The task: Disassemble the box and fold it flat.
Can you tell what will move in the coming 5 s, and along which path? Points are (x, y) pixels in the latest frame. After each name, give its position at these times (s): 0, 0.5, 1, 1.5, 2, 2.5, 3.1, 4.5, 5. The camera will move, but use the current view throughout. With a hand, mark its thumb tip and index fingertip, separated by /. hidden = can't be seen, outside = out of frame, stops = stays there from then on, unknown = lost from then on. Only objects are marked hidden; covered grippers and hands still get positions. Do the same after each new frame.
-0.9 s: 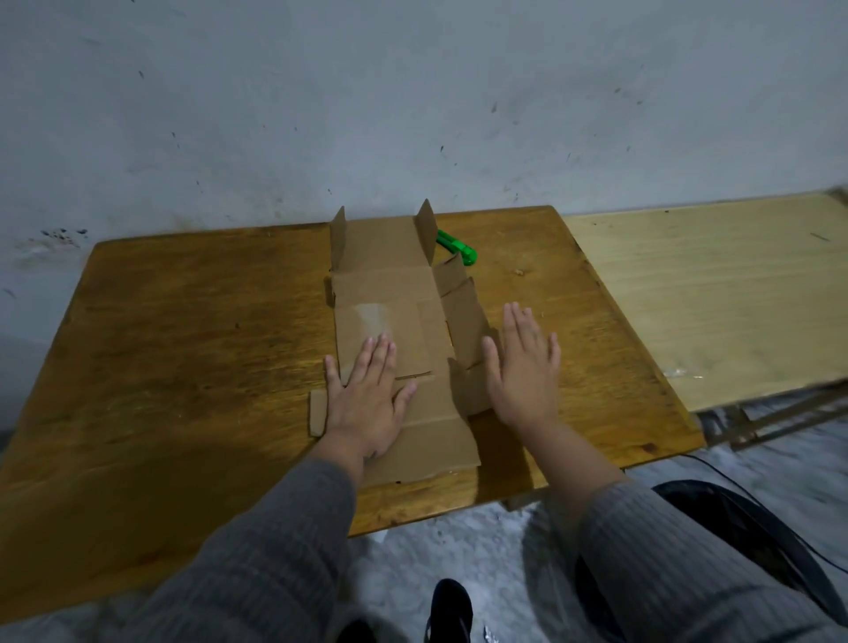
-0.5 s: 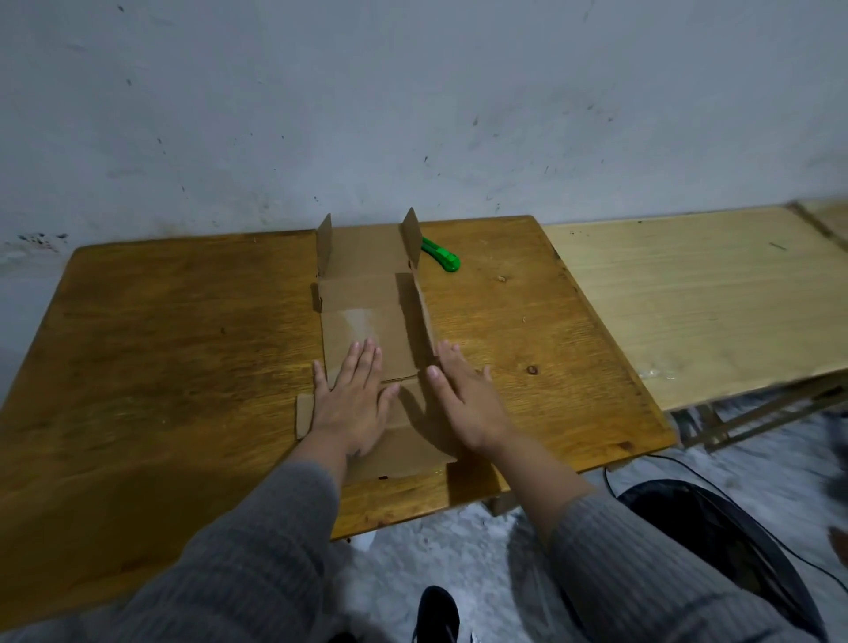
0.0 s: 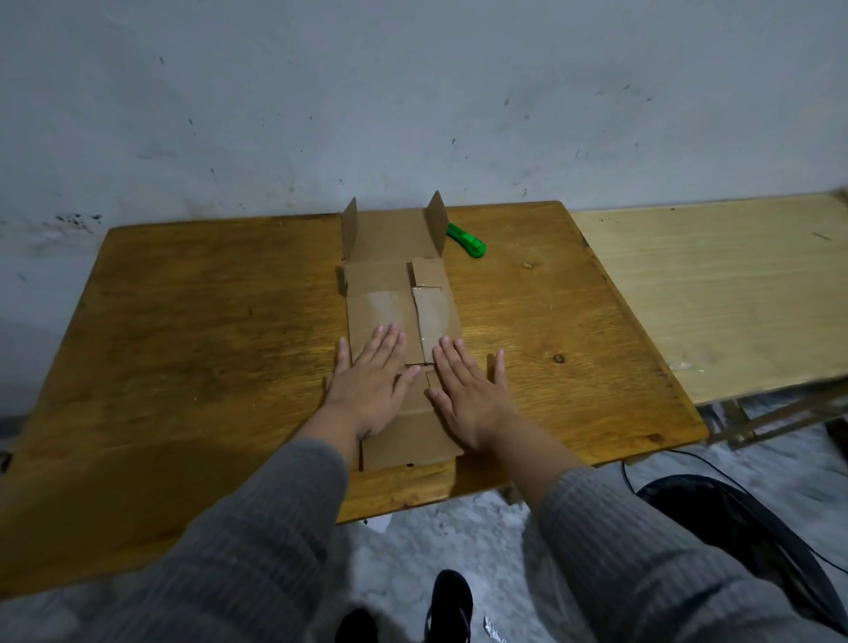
brown cardboard box: (403, 334) (402, 336) (404, 332) (405, 318) (407, 290) (401, 289) (404, 286) (352, 345) (370, 302)
left hand: (414, 363)/(402, 327) (389, 410)/(371, 353) (377, 446)/(376, 360) (377, 412)/(373, 363) (379, 349)/(327, 307) (375, 328)/(350, 295) (406, 297)/(364, 268) (361, 371)/(368, 325) (367, 329)/(384, 294)
right hand: (430, 384)/(438, 343) (429, 384)/(437, 342) (439, 390)/(434, 352) (467, 405)/(443, 360) (459, 330)/(476, 286) (448, 315)/(445, 293) (439, 316)/(440, 297) (426, 289)/(458, 273) (427, 268)/(456, 236)

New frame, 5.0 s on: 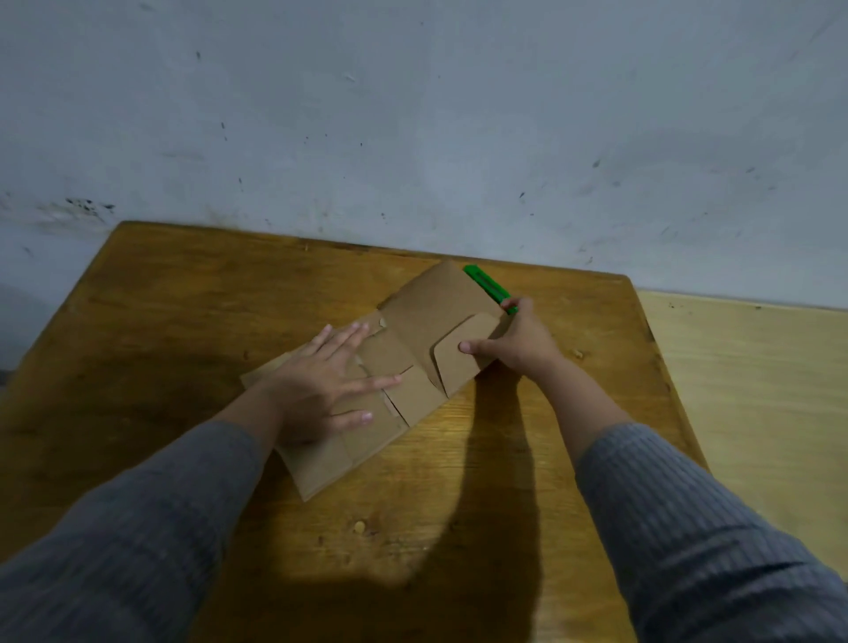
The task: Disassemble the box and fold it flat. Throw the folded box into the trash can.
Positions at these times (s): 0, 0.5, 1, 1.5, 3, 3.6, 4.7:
brown cardboard box: (384, 371) (383, 354) (368, 363) (328, 371) (416, 404) outside outside
left hand: (373, 410)/(403, 369) (379, 370)/(379, 311) (394, 340)/(384, 291) (304, 340)/(278, 303) (396, 380)/(385, 328) outside outside
right hand: (459, 343)/(501, 307) (469, 309)/(477, 256) (447, 330)/(449, 273) (377, 354)/(365, 298) (482, 410)/(504, 361) outside outside

